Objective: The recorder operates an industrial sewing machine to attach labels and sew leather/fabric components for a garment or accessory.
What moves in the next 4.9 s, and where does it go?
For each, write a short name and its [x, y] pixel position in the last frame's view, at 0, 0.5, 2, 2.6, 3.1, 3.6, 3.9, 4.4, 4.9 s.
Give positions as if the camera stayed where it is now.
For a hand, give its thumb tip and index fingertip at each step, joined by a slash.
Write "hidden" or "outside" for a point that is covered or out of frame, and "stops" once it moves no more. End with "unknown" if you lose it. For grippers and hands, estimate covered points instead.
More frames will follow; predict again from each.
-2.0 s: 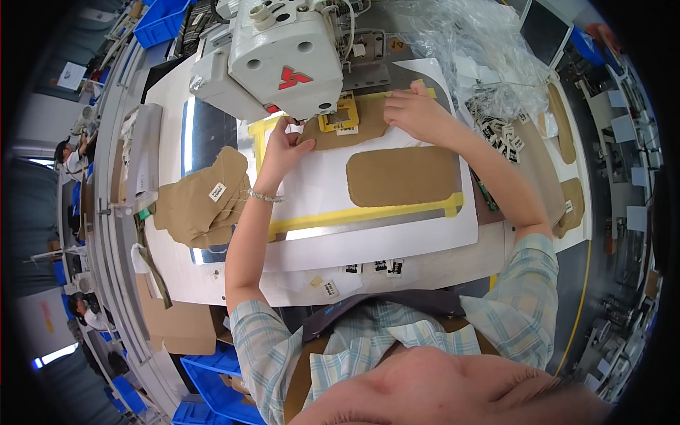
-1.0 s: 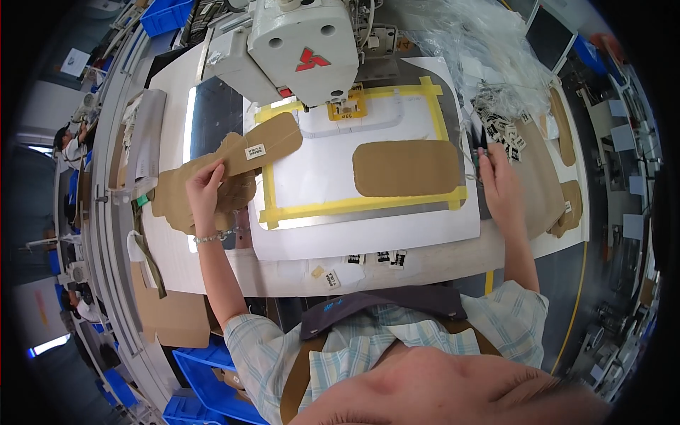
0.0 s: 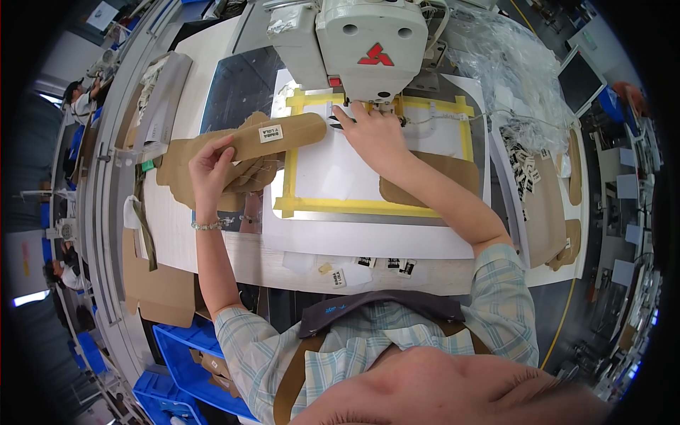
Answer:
tan fabric piece with sewn label: [273, 134] [246, 145] [224, 152] stops
black thread snips: [337, 122] [338, 123] [494, 174] stops
small translucent white backing sheet: hidden hidden hidden hidden hidden hidden [337, 173] [340, 178] [372, 240]
left hand: [230, 149]/[231, 135] [212, 152]/[213, 136] [250, 121]/[245, 101] [246, 125]/[243, 105] [265, 134]/[264, 113] [331, 172]/[342, 158] [331, 187]/[340, 170] [341, 187]/[343, 178] [377, 245]/[382, 221]
right hand: [353, 128]/[339, 109] [359, 134]/[350, 121] [550, 101]/[571, 111] [549, 100]/[570, 110] [561, 109]/[581, 106] [484, 192]/[479, 180] [447, 237]/[442, 229] [406, 220]/[402, 206] [382, 249]/[382, 251]

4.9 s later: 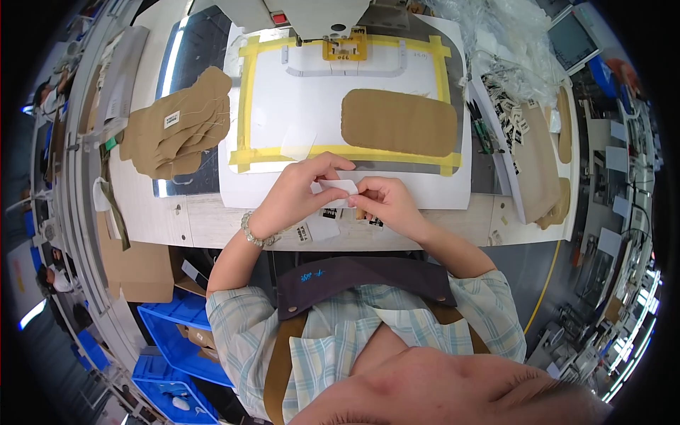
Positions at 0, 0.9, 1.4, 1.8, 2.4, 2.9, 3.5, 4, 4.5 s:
small translucent white backing sheet: [338, 190] [343, 179] [297, 104] [308, 66] [314, 65] [309, 68] [314, 71] [319, 73] hidden
small translucent white backing sheet: hidden [355, 180] [309, 163] [302, 157] stops
left hand: [343, 196]/[348, 169] [335, 185]/[335, 159] [283, 101]/[280, 95] [304, 59]/[295, 62] [314, 50]/[299, 59] [303, 57]/[293, 61] [314, 64]/[302, 59] [318, 59]/[312, 50] [315, 93]/[323, 69]
right hand: [349, 200]/[350, 203] [341, 196]/[351, 195] [304, 168]/[304, 166] [379, 123]/[379, 115] [382, 89]/[371, 66] [393, 77]/[385, 61] [398, 69]/[390, 58] [367, 93]/[353, 70] [362, 95]/[352, 67]

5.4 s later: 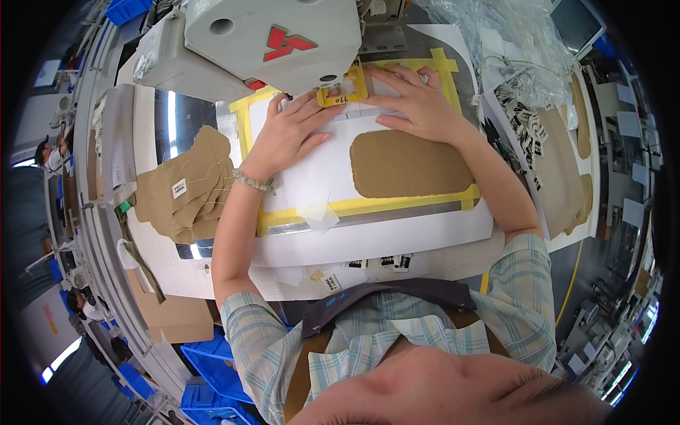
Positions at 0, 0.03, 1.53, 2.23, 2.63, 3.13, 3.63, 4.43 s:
thick stack of tan fabric pieces: hidden hidden hidden hidden hidden [218, 282] [220, 254] [220, 258]
left hand: [323, 134]/[337, 105] [323, 134]/[336, 105] [321, 134]/[334, 105] [345, 144]/[347, 101] [340, 143]/[344, 102] [192, 313]/[187, 309] [251, 246]/[227, 242] [224, 260]/[223, 260]
right hand: [382, 120]/[369, 103] [382, 121]/[368, 103] [379, 121]/[360, 106] [382, 123]/[365, 104] [391, 100]/[378, 79] [426, 88]/[412, 72] [433, 107]/[419, 91] [428, 137]/[416, 117]

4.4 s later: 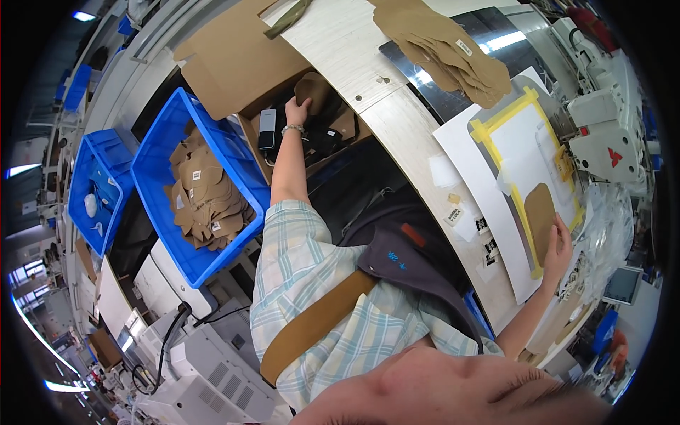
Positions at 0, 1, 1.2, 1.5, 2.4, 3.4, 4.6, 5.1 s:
thick stack of tan fabric pieces: [311, 92] [355, 137] [447, 186] [484, 230] [497, 255] [504, 251] [510, 249] [506, 245]
left hand: [310, 98]/[306, 97] [351, 139]/[348, 116] [438, 210]/[466, 192] [462, 274]/[491, 255] [499, 235]/[510, 219] [495, 221]/[514, 204] [504, 217]/[534, 216] [494, 252]/[514, 266]
right hand: [556, 227]/[559, 214] [421, 202]/[396, 169] [482, 204]/[429, 179] [495, 252]/[485, 226] [512, 282]/[525, 262] [513, 281]/[527, 265] [492, 274]/[500, 267] [492, 281]/[501, 278]

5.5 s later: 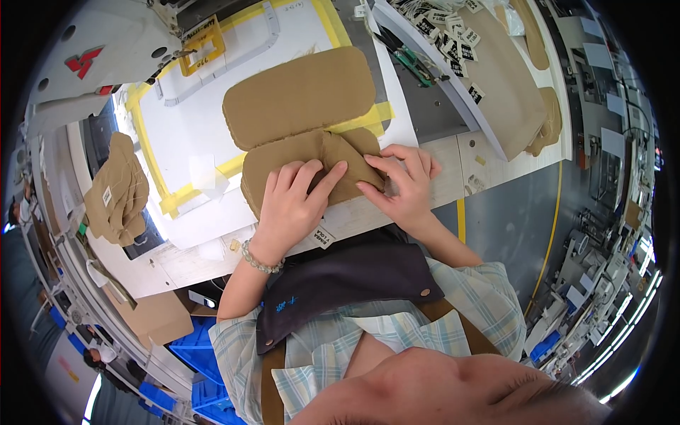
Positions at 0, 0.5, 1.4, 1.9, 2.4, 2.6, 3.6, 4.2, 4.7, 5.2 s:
thin stack of tan fabric pieces: [299, 97] [299, 97] [299, 97] [303, 100] [300, 113] [298, 113] [300, 109] stops
left hand: [317, 191]/[343, 165] [321, 190]/[337, 164] [326, 191]/[335, 167] [317, 79]/[325, 56] [300, 97]/[320, 95] [290, 101]/[312, 96] [300, 105]/[312, 96] [292, 103]/[314, 92] [324, 130]/[313, 94] [341, 151]/[324, 92]
right hand: [361, 184]/[369, 160] [359, 188]/[372, 156] [381, 146]/[387, 111] [357, 88]/[362, 51] [373, 118]/[361, 103] [375, 117]/[359, 104] [367, 175]/[389, 151] [377, 193]/[366, 182] [366, 195]/[361, 189] [383, 181]/[380, 152]

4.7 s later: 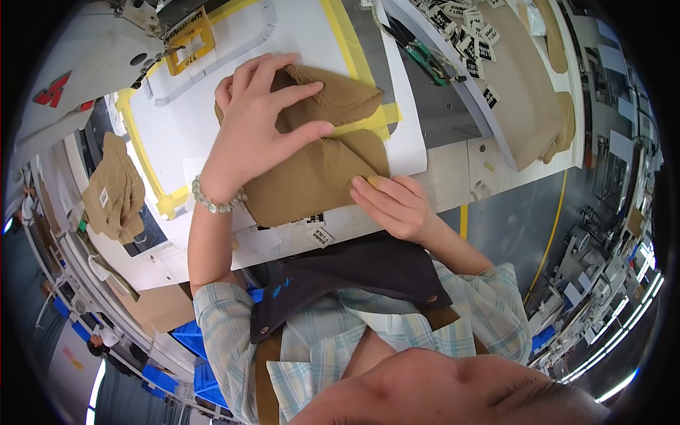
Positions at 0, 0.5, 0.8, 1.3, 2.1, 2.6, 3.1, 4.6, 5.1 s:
left hand: [324, 130]/[313, 90] [343, 151]/[326, 87] [344, 152]/[327, 85] [335, 132]/[323, 86] [340, 149]/[328, 85] [340, 150]/[328, 85] [333, 136]/[328, 83] [279, 195]/[276, 173] [286, 169]/[280, 137]
right hand: [368, 197]/[362, 191] [386, 182]/[385, 155] [376, 194]/[363, 166] [375, 200]/[353, 177] [359, 211]/[350, 185] [377, 198]/[366, 189] [378, 191]/[374, 178] [372, 161]/[368, 136] [376, 136]/[369, 111]

